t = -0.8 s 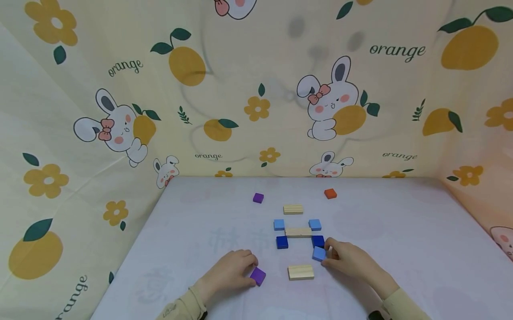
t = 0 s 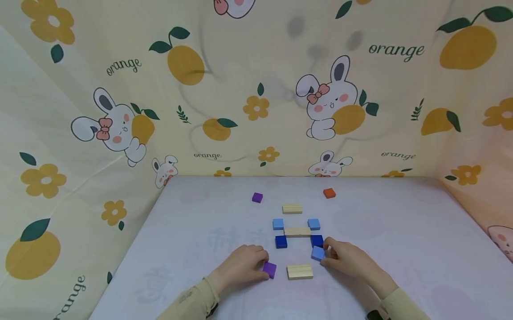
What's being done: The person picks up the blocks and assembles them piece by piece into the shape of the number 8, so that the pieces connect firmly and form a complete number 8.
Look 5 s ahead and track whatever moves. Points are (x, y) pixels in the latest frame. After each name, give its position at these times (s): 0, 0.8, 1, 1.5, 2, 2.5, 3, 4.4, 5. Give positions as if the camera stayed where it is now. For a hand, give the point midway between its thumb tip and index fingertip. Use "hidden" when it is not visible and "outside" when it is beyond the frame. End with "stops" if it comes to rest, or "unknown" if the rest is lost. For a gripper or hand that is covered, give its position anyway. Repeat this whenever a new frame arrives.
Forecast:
purple square block: (269, 269) (275, 262) (275, 262) (280, 258) (283, 255) stops
left hand: (273, 270) (277, 265) (275, 264) (279, 261) (282, 258) stops

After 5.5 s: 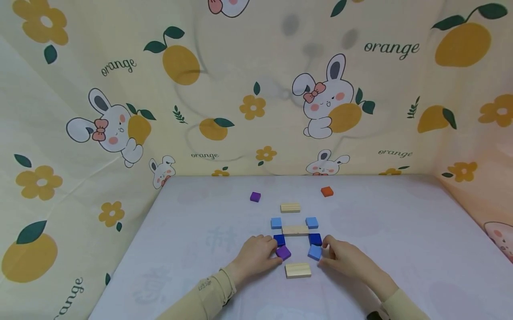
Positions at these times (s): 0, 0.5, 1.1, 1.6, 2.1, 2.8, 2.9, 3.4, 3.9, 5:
left hand: (282, 257) (281, 256) (282, 256) (282, 257) (282, 257) (282, 256) (282, 256) (282, 256) (281, 256) (275, 224)
right hand: (325, 257) (309, 266) (306, 269) (307, 265) (307, 263) (307, 262) (307, 261) (312, 251) (321, 227) (324, 204)

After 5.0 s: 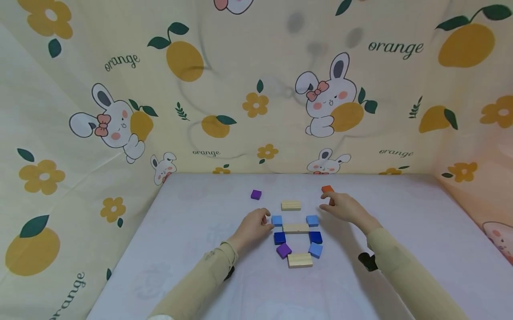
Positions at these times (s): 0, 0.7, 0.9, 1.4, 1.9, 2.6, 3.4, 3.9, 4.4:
orange square block: (327, 189) (328, 190) (328, 190) (326, 190) (325, 192) (320, 199) (311, 206) (308, 208) (307, 210)
right hand: (325, 202) (333, 192) (335, 190) (335, 188) (333, 192) (327, 199) (318, 205) (316, 206) (314, 208)

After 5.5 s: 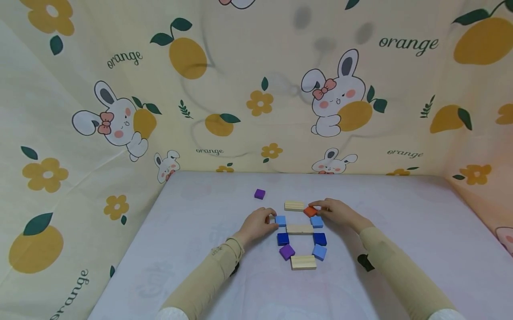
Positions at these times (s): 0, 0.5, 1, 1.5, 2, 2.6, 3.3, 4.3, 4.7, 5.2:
purple square block: (260, 194) (260, 194) (260, 194) (260, 194) (260, 194) (261, 194) (263, 195) (278, 207) stops
left hand: (282, 221) (282, 221) (282, 221) (279, 218) (267, 195) (265, 194) (268, 195) (282, 206) (285, 208) (287, 210)

